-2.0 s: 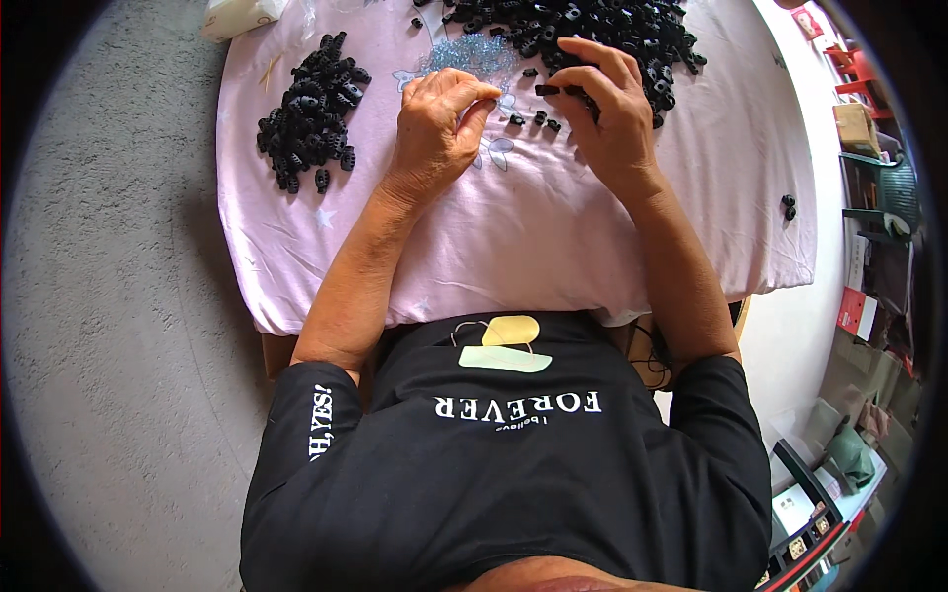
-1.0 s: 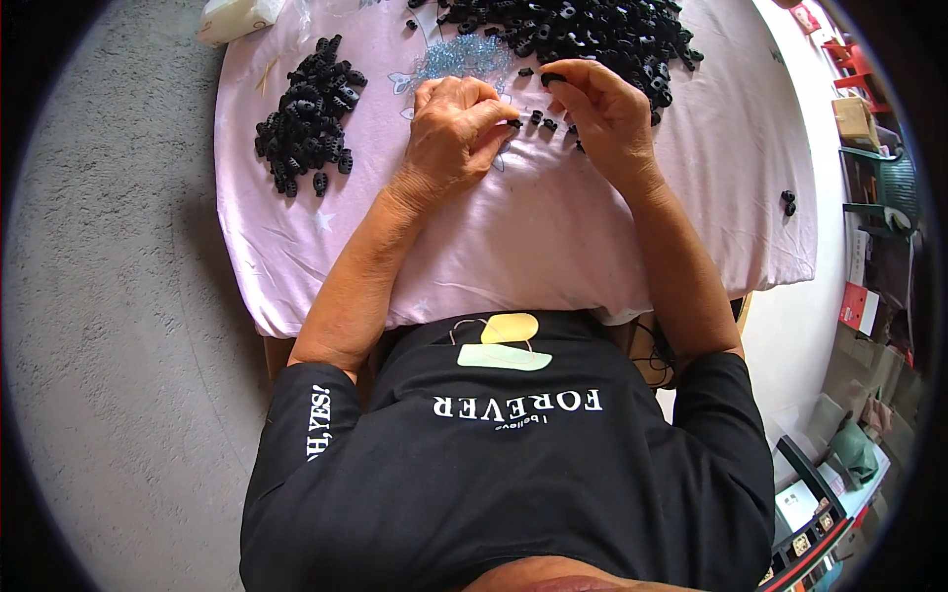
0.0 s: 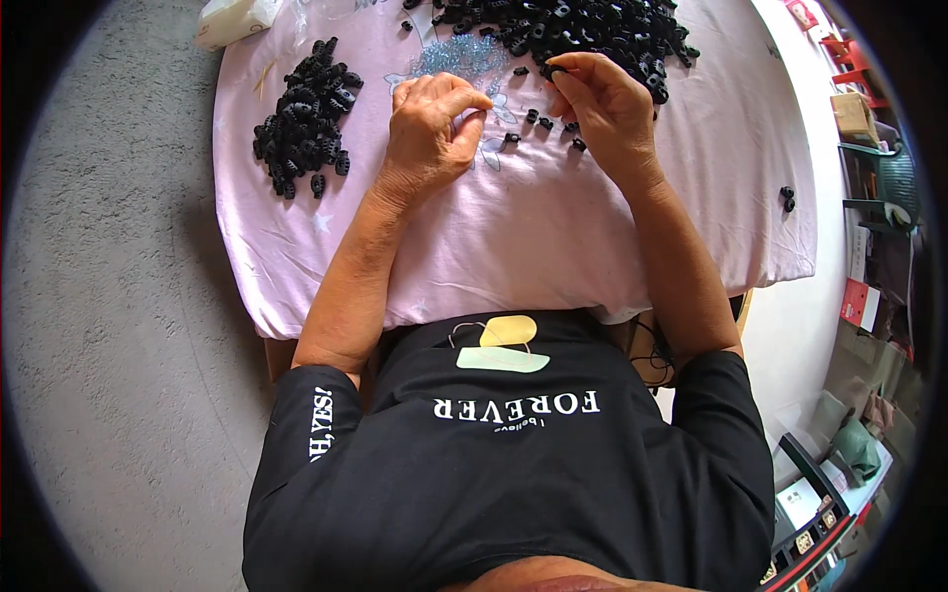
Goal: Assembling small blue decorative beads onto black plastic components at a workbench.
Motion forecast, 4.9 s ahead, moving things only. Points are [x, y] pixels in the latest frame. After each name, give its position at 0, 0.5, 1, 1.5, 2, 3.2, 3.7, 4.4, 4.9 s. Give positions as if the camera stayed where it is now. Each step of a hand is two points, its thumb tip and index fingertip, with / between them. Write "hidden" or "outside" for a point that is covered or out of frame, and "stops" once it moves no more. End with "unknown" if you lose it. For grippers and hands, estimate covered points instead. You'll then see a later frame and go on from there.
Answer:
black oval plastic housing: [551, 71] [548, 77] [543, 83] [541, 85] [540, 87] [537, 87] [526, 102] [520, 109] [539, 86]
left hand: [476, 115]/[484, 105] [476, 115]/[484, 99] [486, 115]/[497, 97] [487, 111]/[499, 95] [488, 111]/[491, 98] [486, 98]/[483, 93] [503, 110]/[498, 99] [510, 119]/[507, 110] [511, 133]/[517, 121]
right hand: [554, 78]/[551, 68] [546, 85]/[545, 73] [544, 89]/[541, 77] [543, 92]/[539, 78] [542, 92]/[537, 79] [541, 90]/[530, 81] [529, 105]/[520, 95] [524, 110]/[512, 103] [548, 84]/[536, 79]

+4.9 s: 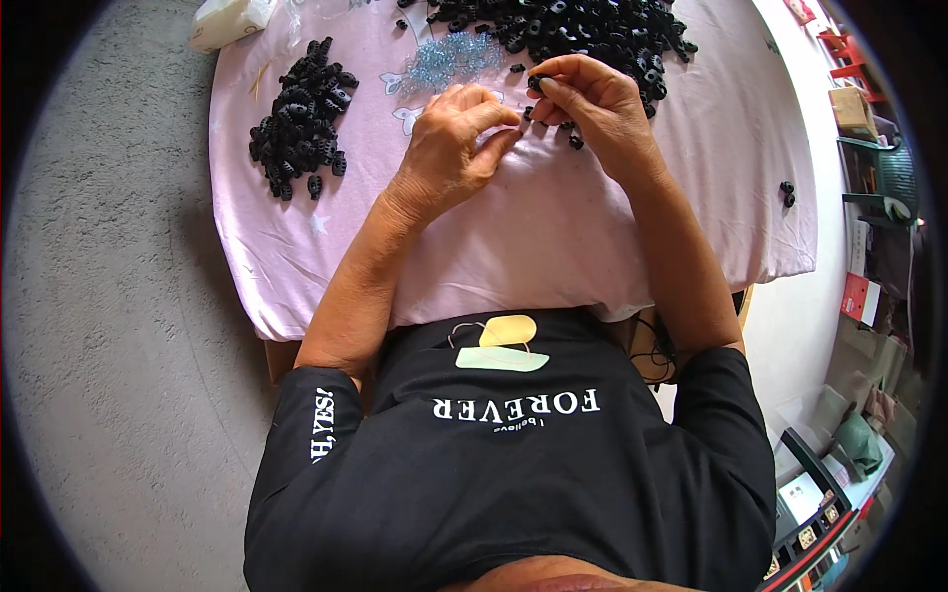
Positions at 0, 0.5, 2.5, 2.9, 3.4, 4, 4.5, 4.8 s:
black oval plastic housing: [536, 83] [561, 71] [519, 103] [518, 104] [517, 109] [521, 105] [528, 116] [527, 130]
small black plastic plug: [511, 133] [512, 130] [508, 109] [508, 107] [507, 110] [513, 109] hidden hidden
left hand: [508, 131]/[515, 119] [511, 137]/[507, 125] [500, 113]/[506, 104] [501, 112]/[505, 105] [502, 115]/[502, 110] [511, 118]/[508, 110] [528, 138]/[523, 99] [541, 155]/[539, 107]
right hand: [545, 81]/[533, 76] [571, 73]/[549, 62] [524, 104]/[513, 98] [524, 106]/[513, 99] [523, 109]/[514, 102] [528, 99]/[518, 93] [532, 106]/[518, 84] [531, 116]/[510, 82]

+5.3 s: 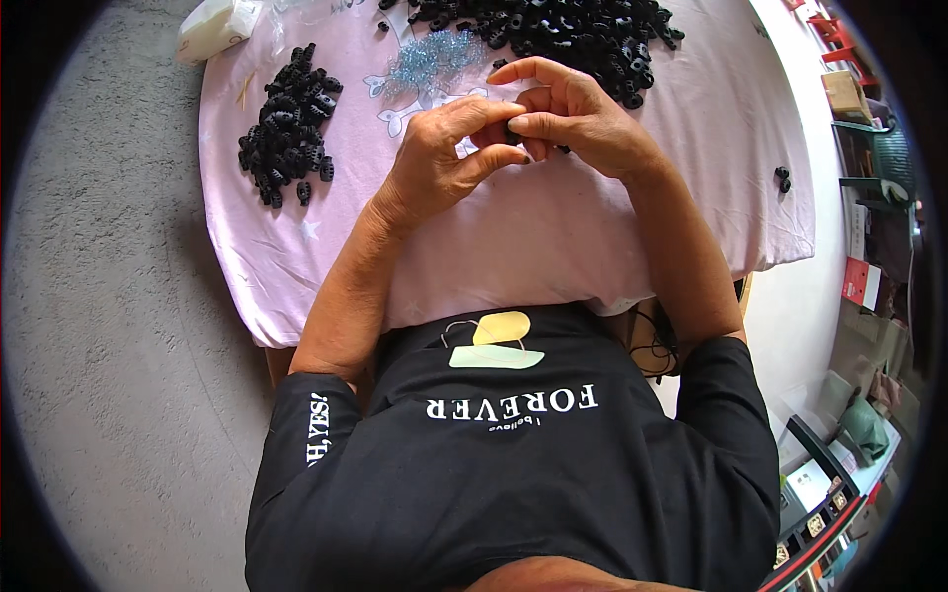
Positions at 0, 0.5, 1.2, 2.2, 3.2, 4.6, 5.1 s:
black oval plastic housing: [512, 135] [512, 116] [502, 107] [504, 97] [507, 95] [503, 104] [504, 105]
left hand: [523, 160]/[523, 114] [515, 139]/[509, 119] [490, 120]/[502, 122] [490, 110]/[497, 115] [488, 109]/[496, 117] [488, 118]/[490, 128] [491, 118]/[495, 130]
right hand: [513, 122]/[492, 88] [512, 110]/[498, 91] [506, 102]/[497, 97] [510, 96]/[497, 90] [520, 91]/[499, 81] [512, 99]/[493, 95] [507, 104]/[492, 96]

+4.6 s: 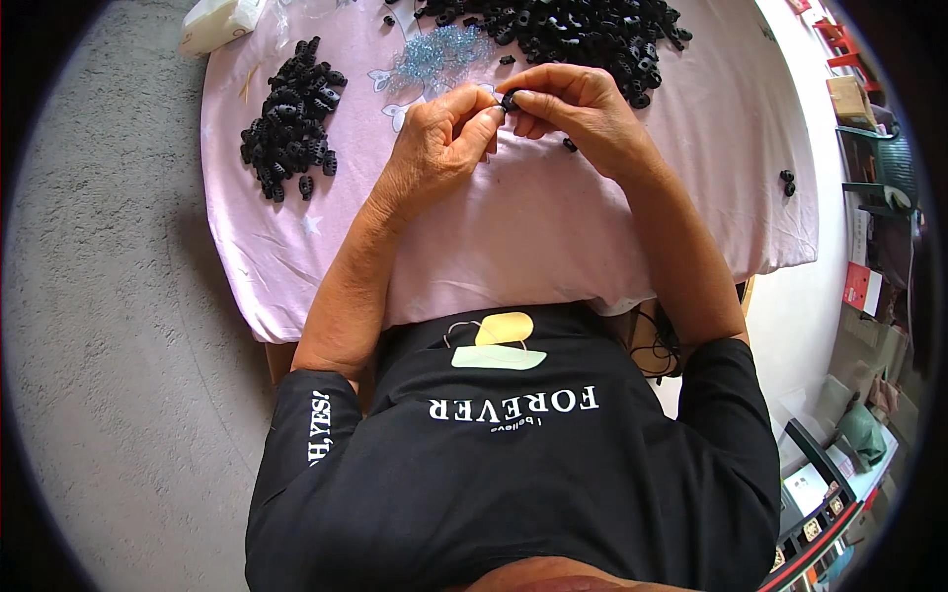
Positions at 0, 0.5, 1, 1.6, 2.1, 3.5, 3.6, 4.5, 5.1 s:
black oval plastic housing: hidden hidden hidden hidden hidden [560, 69] [558, 70] [540, 66] [532, 73]
left hand: [494, 114]/[496, 125] [497, 114]/[501, 126] [512, 116]/[504, 93] [524, 130]/[522, 90] [521, 118]/[510, 87] [392, 67]/[389, 59] [397, 68]/[394, 60] [482, 109]/[491, 97] [459, 102]/[460, 98]
right hand: [519, 96]/[500, 91] [513, 101]/[498, 93] [524, 92]/[502, 82] [523, 99]/[502, 87] [522, 97]/[500, 87] [556, 73]/[558, 54] [554, 74]/[556, 57] [539, 74]/[545, 60] [528, 85]/[534, 70]

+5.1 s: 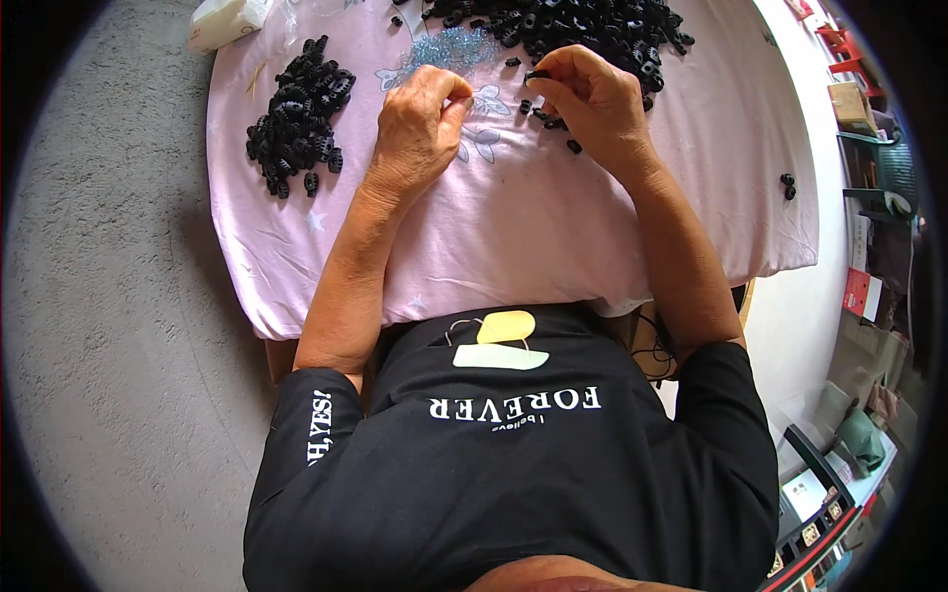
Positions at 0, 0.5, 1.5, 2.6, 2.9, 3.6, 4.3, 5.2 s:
black oval plastic housing: [538, 75] [534, 80] [530, 80] [519, 91] [513, 99] [512, 97] [526, 90] [533, 74]
small black plastic plug: [524, 107] [524, 107] [524, 107] hidden hidden hidden hidden [504, 129]
left hand: [466, 102]/[467, 98] [478, 108]/[478, 102] [456, 89]/[462, 82] [486, 92]/[489, 85] [487, 93]/[490, 85] [493, 95]/[494, 87] [499, 99]/[501, 89] [500, 135]/[505, 121]
right hand: [534, 86]/[540, 72] [529, 89]/[538, 76] [532, 86]/[531, 77] [527, 90]/[514, 83] [521, 96]/[510, 89] [523, 93]/[511, 91] [539, 83]/[523, 81] [546, 71]/[532, 68]

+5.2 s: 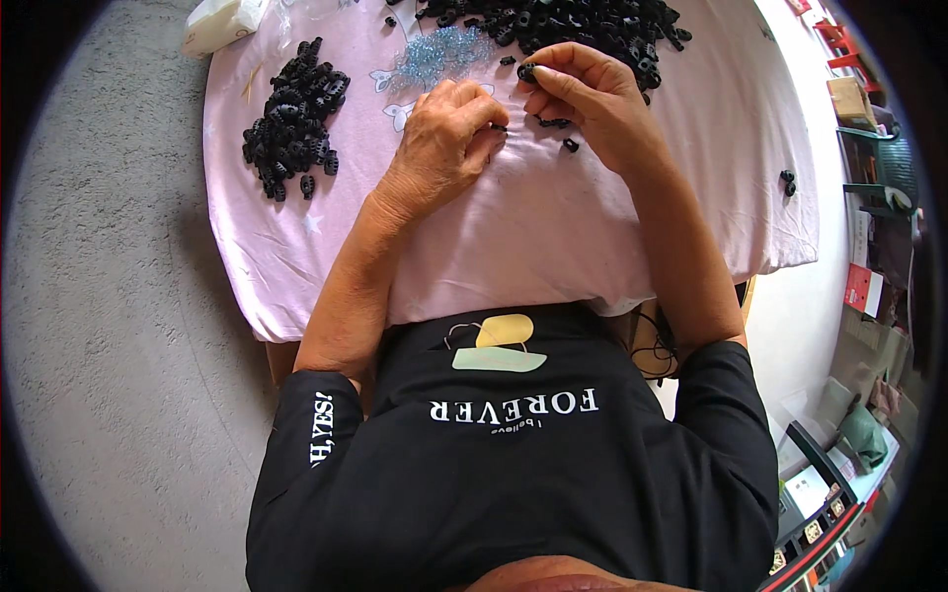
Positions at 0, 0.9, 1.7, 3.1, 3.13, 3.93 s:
black oval plastic housing: [527, 73] [509, 94] [509, 99] [525, 79] [524, 80] [507, 97]
small black plastic plug: [499, 129] [495, 100] [499, 102] [498, 92] [498, 93] [497, 100]
left hand: [495, 134]/[501, 121] [489, 101]/[496, 89] [491, 104]/[497, 102] [486, 97]/[490, 93] [488, 97]/[491, 94] [488, 104]/[494, 103]
right hand: [540, 70]/[526, 67] [519, 91]/[505, 84] [516, 98]/[505, 92] [545, 75]/[521, 71] [543, 75]/[520, 71] [516, 93]/[502, 89]

